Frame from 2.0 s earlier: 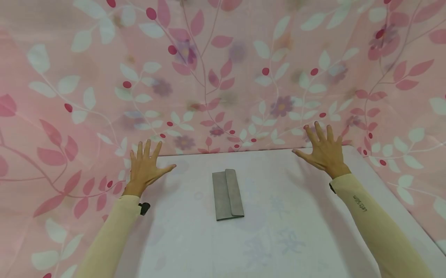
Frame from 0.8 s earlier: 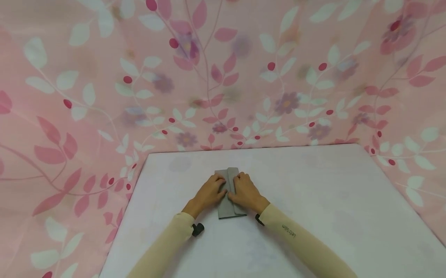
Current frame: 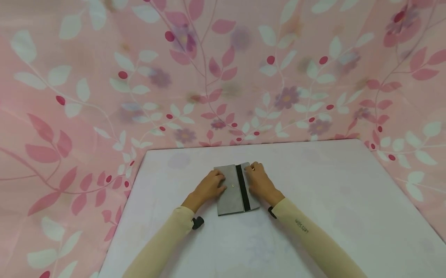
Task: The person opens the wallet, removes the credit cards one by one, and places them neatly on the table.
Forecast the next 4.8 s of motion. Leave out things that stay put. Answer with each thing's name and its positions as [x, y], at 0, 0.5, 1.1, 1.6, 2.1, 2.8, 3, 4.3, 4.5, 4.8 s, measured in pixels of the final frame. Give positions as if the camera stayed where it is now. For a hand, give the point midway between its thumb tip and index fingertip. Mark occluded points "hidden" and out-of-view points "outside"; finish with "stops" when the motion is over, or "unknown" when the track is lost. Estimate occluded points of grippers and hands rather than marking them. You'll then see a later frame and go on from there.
gray folding wallet: [232, 190] [234, 193] [236, 192] [230, 190] [225, 190] stops
light blue card with black stripe: hidden hidden hidden hidden hidden hidden hidden [261, 170] [271, 169] [279, 172]
left hand: [224, 184] [239, 187] [238, 185] [205, 176] [196, 183] stops
right hand: [247, 178] [244, 182] [244, 181] [244, 181] [241, 180] [235, 179] [235, 180] [266, 169] [276, 168] [284, 170]

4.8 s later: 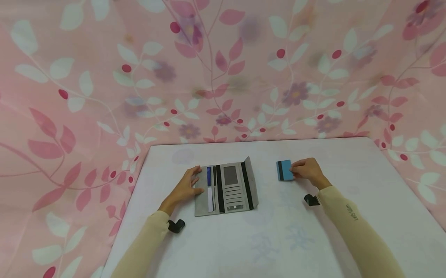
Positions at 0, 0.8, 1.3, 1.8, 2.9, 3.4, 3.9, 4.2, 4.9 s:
black card with VIP lettering: hidden hidden hidden hidden hidden hidden hidden [245, 180] [261, 172]
right hand: [291, 169] [286, 172] [256, 168] [241, 183] [239, 180] [237, 182] [238, 181] [241, 179] [266, 166]

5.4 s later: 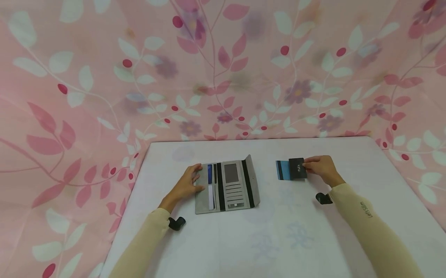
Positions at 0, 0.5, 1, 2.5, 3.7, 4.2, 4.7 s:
right hand: [303, 163] [304, 165] [302, 165] [213, 167] [212, 169] [219, 167] [223, 167]

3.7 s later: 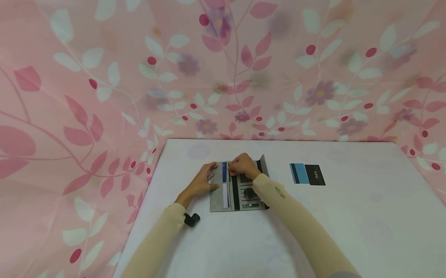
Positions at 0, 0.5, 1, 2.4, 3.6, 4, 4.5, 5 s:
plain black card: [229, 171] [234, 171] [237, 171] [302, 162] [330, 173] stops
right hand: [227, 168] [234, 167] [239, 167] [306, 157] [334, 169] [332, 172] [283, 153] [229, 161]

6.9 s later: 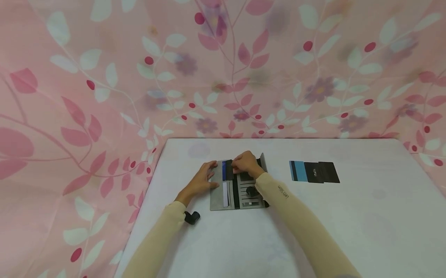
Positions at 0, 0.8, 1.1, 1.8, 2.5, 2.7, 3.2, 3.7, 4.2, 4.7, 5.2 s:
plain black card: [230, 170] [237, 167] [248, 162] [316, 164] [348, 173] stops
right hand: [230, 165] [240, 161] [251, 156] [321, 158] [356, 169] [354, 168] [351, 169] [315, 150] [240, 156] [227, 168] [223, 170]

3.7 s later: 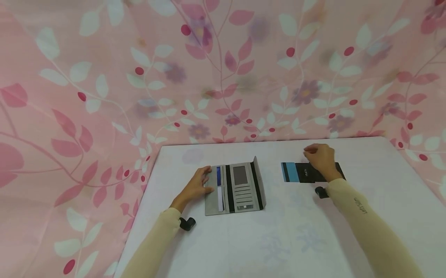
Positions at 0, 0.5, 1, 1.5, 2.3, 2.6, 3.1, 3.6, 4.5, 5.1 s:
dark blue patterned card: [219, 176] [219, 176] [219, 176] [218, 175] [224, 174] [234, 170] [253, 160] [303, 158] [355, 173] [351, 172]
right hand: [304, 151] [232, 160] [221, 171] [216, 174] [224, 171] [236, 166] [257, 155] [308, 152] [365, 168] [358, 166]

